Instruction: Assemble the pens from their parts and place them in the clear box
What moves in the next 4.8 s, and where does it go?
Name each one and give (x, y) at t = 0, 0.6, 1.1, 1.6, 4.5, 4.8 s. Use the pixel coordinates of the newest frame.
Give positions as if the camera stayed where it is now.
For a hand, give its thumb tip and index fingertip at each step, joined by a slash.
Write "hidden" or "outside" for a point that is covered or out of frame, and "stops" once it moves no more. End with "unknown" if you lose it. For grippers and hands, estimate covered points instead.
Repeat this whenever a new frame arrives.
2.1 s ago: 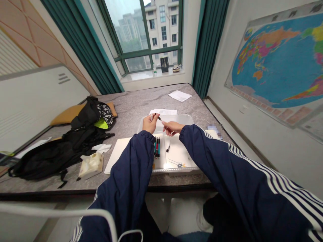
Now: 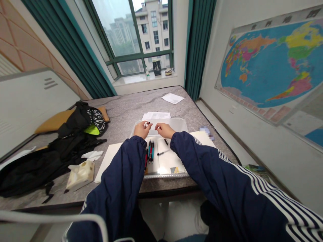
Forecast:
white pen with black grip: (148, 124) (150, 126) (152, 127) (154, 128) (149, 127) (150, 127)
left hand: (152, 124)/(150, 126) (153, 127)/(151, 127) (156, 128)/(154, 130) (159, 130)/(156, 131) (152, 128)/(152, 128) (152, 128)/(153, 128)
right hand: (159, 129)/(155, 130) (162, 122)/(158, 120) (156, 118)/(156, 123) (155, 120)/(155, 126) (167, 180)/(164, 175) (162, 173)/(163, 167)

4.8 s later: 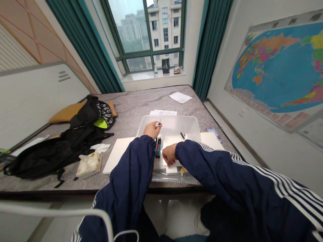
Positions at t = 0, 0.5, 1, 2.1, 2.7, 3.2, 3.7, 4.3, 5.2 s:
left hand: (161, 125)/(161, 125) (160, 125)/(160, 125) (164, 127)/(164, 128) (165, 127)/(164, 128) (167, 129)/(166, 131) (161, 132)/(161, 131) (162, 132)/(161, 131) (161, 129)/(161, 129) (163, 129)/(163, 129)
right hand: (169, 170)/(170, 164) (182, 132)/(183, 130) unknown

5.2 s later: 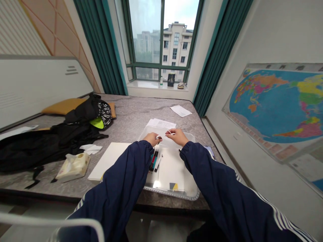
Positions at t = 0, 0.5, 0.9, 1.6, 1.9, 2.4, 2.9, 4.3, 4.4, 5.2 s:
right hand: (166, 136)/(165, 135) (164, 136)/(164, 137) (164, 135)/(164, 135) (171, 125)/(169, 129) (169, 127)/(168, 131) (167, 129)/(166, 133) (163, 134)/(163, 133) (161, 179)/(162, 176) (161, 182)/(162, 179) (159, 189)/(157, 191)

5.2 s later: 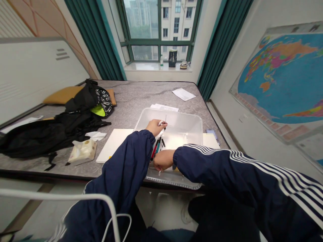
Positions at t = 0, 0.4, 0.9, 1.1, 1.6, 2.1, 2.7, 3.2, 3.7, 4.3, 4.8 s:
white pen with black grip: (162, 124) (160, 120) (162, 120) (162, 120) (162, 122) (163, 126) (162, 119) (163, 126) (164, 128) (159, 122) (154, 115)
left hand: (166, 125)/(166, 124) (166, 120)/(165, 121) (162, 116)/(164, 117) (162, 117)/(164, 118) (165, 119)/(165, 121) (169, 125)/(167, 127) (165, 120)/(166, 120) (165, 127)/(167, 128) (165, 130)/(167, 132) (160, 121)/(161, 121) (157, 115)/(158, 115)
right hand: (162, 169)/(160, 171) (158, 156)/(158, 156) (167, 128)/(165, 129) (169, 123)/(166, 122) (169, 115)/(171, 114) (171, 115)/(171, 110) (172, 110)/(174, 112) (161, 123)/(165, 125) (160, 123)/(165, 128) (165, 155)/(168, 158) (165, 151)/(164, 148)

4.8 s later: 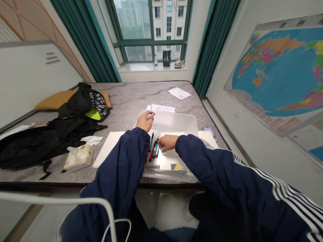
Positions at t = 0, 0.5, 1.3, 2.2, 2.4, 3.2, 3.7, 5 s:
white pen with black grip: (150, 116) (149, 117) (149, 118) (151, 118) (150, 118) (154, 123) stops
left hand: (153, 115)/(154, 116) (152, 115)/(153, 116) (152, 117)/(153, 117) (152, 118)/(154, 118) (153, 119)/(154, 119) (156, 125)/(157, 125) (156, 124)/(157, 125) (160, 123)/(156, 125)
right hand: (163, 152)/(162, 149) (167, 161)/(164, 156) (153, 134)/(151, 135) (154, 125)/(154, 125) (159, 117)/(158, 117) (156, 122)/(155, 122) (160, 117)/(159, 117) (157, 121)/(159, 121)

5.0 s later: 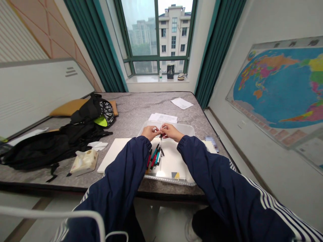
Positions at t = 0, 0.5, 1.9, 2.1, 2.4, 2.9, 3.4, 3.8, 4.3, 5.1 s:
left hand: (163, 131)/(159, 132) (155, 131)/(156, 131) (159, 139)/(160, 139) (159, 138)/(160, 138) (158, 137)/(159, 136) (161, 132)/(161, 133) (161, 130)/(160, 133) stops
right hand: (160, 129)/(162, 129) (161, 130)/(160, 130) (159, 135)/(162, 134) (160, 134)/(162, 135) (162, 134)/(162, 133) (162, 125)/(163, 129) (163, 126)/(164, 124) (162, 123)/(165, 129) stops

